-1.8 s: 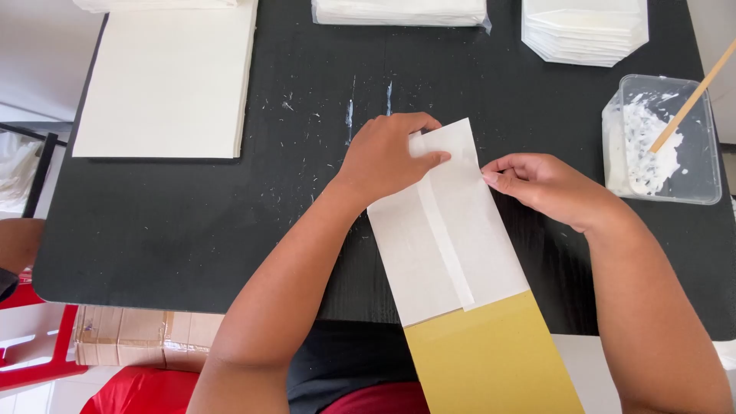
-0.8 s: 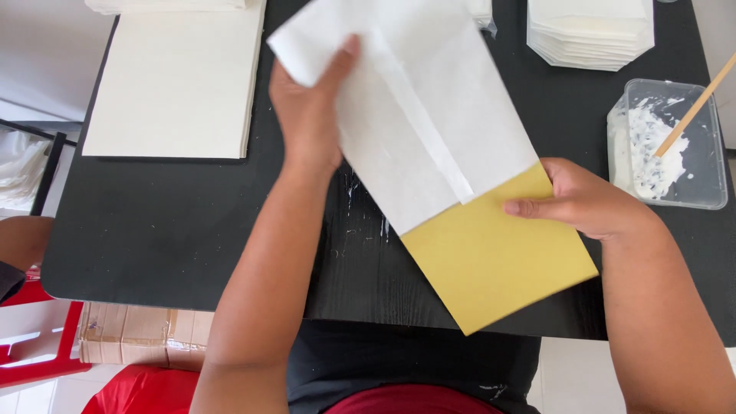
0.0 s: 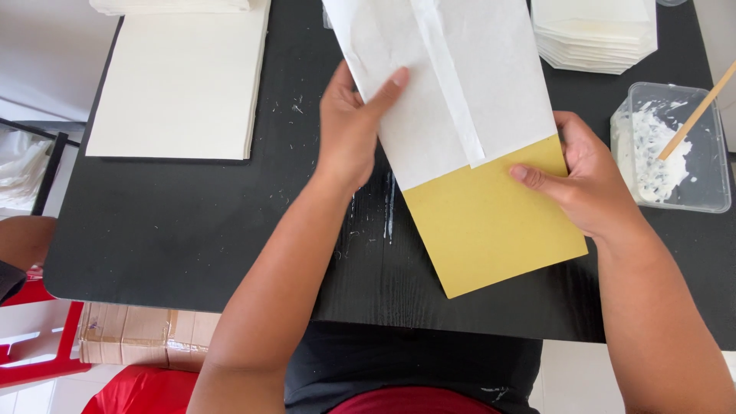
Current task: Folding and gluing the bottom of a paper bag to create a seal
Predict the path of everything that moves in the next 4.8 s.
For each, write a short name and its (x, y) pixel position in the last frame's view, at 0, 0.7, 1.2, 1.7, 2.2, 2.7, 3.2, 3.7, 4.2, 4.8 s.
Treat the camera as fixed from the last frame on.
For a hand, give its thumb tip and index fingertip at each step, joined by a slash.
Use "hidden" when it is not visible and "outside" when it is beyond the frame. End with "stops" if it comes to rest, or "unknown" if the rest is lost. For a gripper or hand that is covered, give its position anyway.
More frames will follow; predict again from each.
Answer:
white paper bag: (443, 63) (510, 122) (506, 150) (508, 160) (494, 168) (485, 180) (485, 182) (488, 182) (489, 184) (488, 192)
yellow cardboard insert: (495, 216) (514, 282) (521, 293) (511, 306) (488, 313) (498, 330) (498, 331) (497, 332) (498, 331) (502, 339)
left hand: (402, 74)/(387, 51) (491, 159)/(438, 104) (495, 225)/(488, 184) (474, 230)/(498, 175) (463, 205)/(476, 165) (460, 187)/(467, 147) (455, 159)/(453, 119) (452, 155)/(457, 108) (462, 149)/(471, 129) (459, 160)/(493, 155)
right hand: (513, 168)/(528, 127) (554, 146)/(574, 114) (535, 169)/(575, 116) (522, 160)/(532, 117) (517, 159)/(528, 117) (509, 156)/(510, 130) (513, 151)/(514, 131) (510, 149)/(525, 124) (515, 150)/(525, 141) (517, 162)/(506, 145)

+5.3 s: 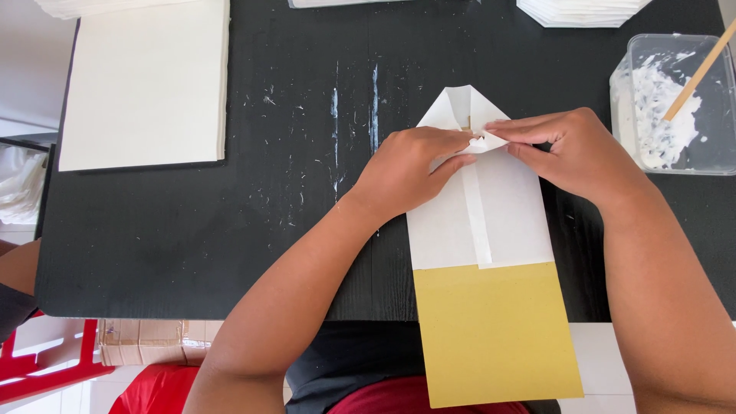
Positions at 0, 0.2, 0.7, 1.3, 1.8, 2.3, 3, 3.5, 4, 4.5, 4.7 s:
yellow cardboard insert: (497, 334) (498, 335) (501, 336) (499, 340) (516, 336) (517, 335) (521, 343) (523, 340) (518, 339) (513, 339) (513, 342)
left hand: (470, 160)/(475, 140) (475, 153)/(479, 133) (478, 147)/(477, 143) (455, 171)/(461, 149) (445, 221)/(470, 172) (461, 181)/(477, 167) (477, 127)/(464, 133) (457, 121)/(441, 78) (456, 168)/(452, 134) (451, 187)/(471, 160) (471, 217)/(475, 161)
right hand: (511, 145)/(488, 133) (511, 144)/(491, 130) (506, 143)/(487, 128) (509, 152)/(495, 148) (502, 181)/(484, 173) (502, 184)/(478, 154) (494, 142)/(498, 131) (505, 145)/(502, 140) (512, 155)/(509, 148) (515, 168)/(500, 166) (505, 193)/(480, 152)

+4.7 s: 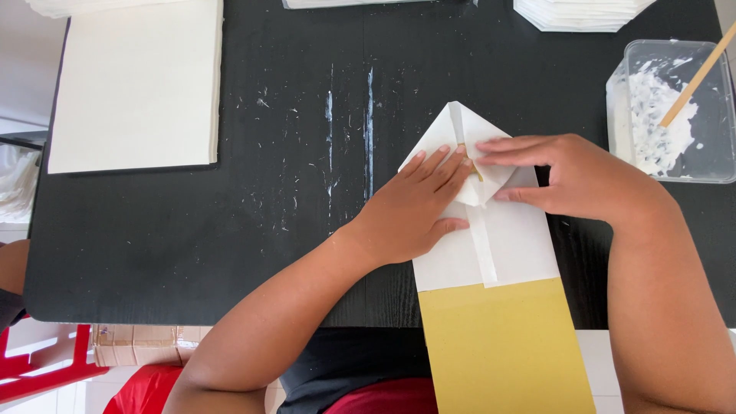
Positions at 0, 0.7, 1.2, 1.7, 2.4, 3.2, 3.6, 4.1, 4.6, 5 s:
yellow cardboard insert: (506, 351) (507, 350) (508, 350) (516, 348) (513, 347) (479, 353) (478, 354) (478, 353) (450, 350) (473, 353)
left hand: (465, 223)/(470, 166) (470, 252)/(470, 178) (486, 276)/(473, 194) (481, 265)/(477, 201) (473, 246)/(477, 208) (481, 242)/(488, 210) (475, 213)/(473, 200) (471, 200)/(508, 182) (493, 259)/(505, 189) (483, 261)/(494, 210)
right hand: (499, 200)/(475, 157) (491, 227)/(472, 153) (485, 230)/(468, 152) (490, 210)/(476, 143) (491, 198)/(481, 140) (490, 166)/(487, 111) (488, 202)/(491, 111) (501, 196)/(529, 110) (508, 196)/(539, 105) (526, 159)/(557, 85)

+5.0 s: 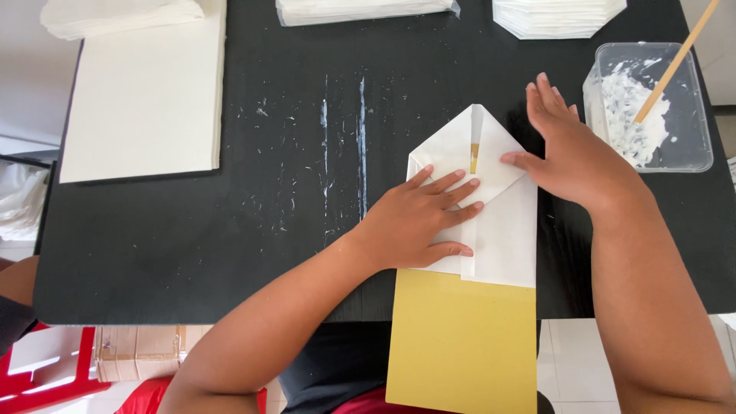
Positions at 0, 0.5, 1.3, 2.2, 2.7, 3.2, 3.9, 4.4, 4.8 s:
white paper bag: (470, 197) (469, 196) (469, 199) (470, 203) (471, 204) (468, 197) (460, 193) (460, 197) (455, 200)
yellow cardboard insert: (463, 344) (468, 345) (464, 346) (470, 350) (471, 346) (479, 335) (484, 334) (487, 338) (469, 345)
left hand: (470, 253)/(479, 205) (469, 263)/(477, 204) (466, 219)/(477, 195) (491, 197)/(495, 100) (482, 233)/(473, 140) (462, 233)/(477, 202) (436, 181)/(427, 193) (443, 181)/(445, 173) (440, 181)/(442, 167)
right hand: (506, 155)/(532, 86) (478, 150)/(448, 127) (500, 172)/(500, 142) (518, 188)/(530, 159) (516, 188)/(523, 156) (509, 177)/(500, 140) (473, 191)/(473, 178) (466, 179)/(464, 186) (458, 177)/(463, 177)

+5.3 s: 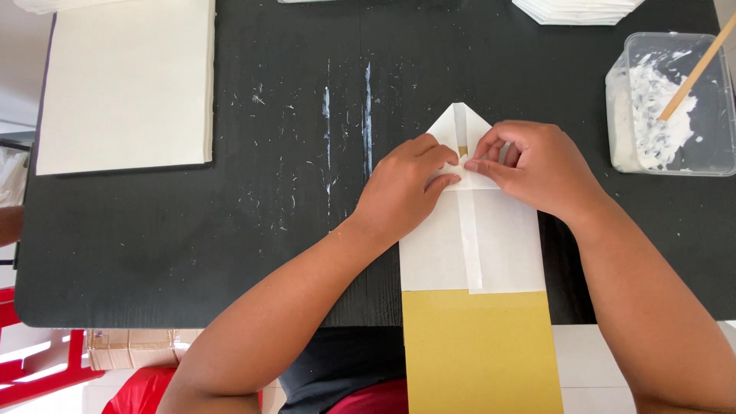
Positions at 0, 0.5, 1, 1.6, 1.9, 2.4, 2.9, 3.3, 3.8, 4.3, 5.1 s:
white paper bag: (468, 201) (467, 200) (463, 199) (463, 199) (467, 211) (460, 219) (447, 225) (441, 225) (445, 224) (446, 224) (432, 229)
yellow cardboard insert: (481, 355) (476, 355) (458, 355) (463, 357) (483, 368) (475, 370) (468, 375) (465, 375) (466, 372) (466, 373) (459, 375)
left hand: (450, 175)/(453, 163) (446, 190)/(446, 187) (434, 176)/(441, 177) (454, 175)/(456, 176) (451, 185)/(433, 145) (458, 192)/(426, 134) (446, 165)/(447, 158) (450, 156)/(443, 159) (461, 146)/(463, 137) (443, 156)/(463, 144) (455, 147)/(457, 147)
right hand: (477, 167)/(478, 159) (471, 152)/(481, 132) (464, 160)/(486, 127) (495, 157)/(493, 125) (486, 179)/(498, 139) (467, 170)/(479, 148) (451, 186)/(457, 154) (442, 199)/(463, 123) (445, 193)/(469, 118) (446, 193)/(468, 120) (428, 204)/(463, 126)

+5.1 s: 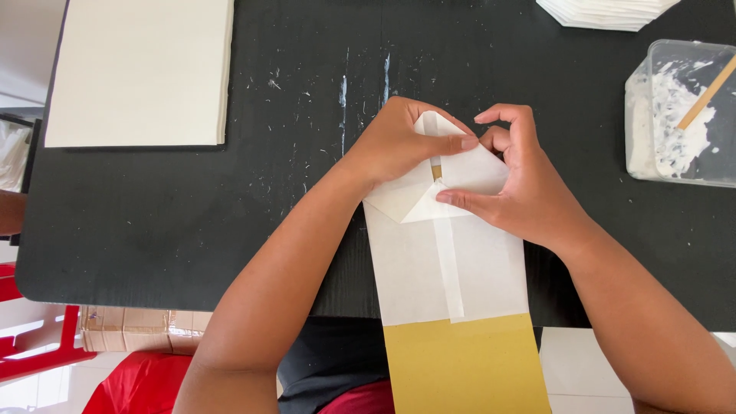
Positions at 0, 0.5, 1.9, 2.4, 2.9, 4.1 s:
white paper bag: (445, 224) (456, 222) (460, 221) (461, 220) (464, 220) (465, 227)
left hand: (475, 143)/(475, 143) (448, 160)/(478, 142) (433, 164)/(458, 163) (444, 170)/(461, 161) (454, 178)/(459, 181) (467, 188)/(454, 172)
right hand: (442, 199)/(482, 123) (455, 192)/(494, 119) (460, 188)/(492, 122) (462, 187)/(492, 122) (466, 185)/(493, 121) (474, 185)/(478, 126)

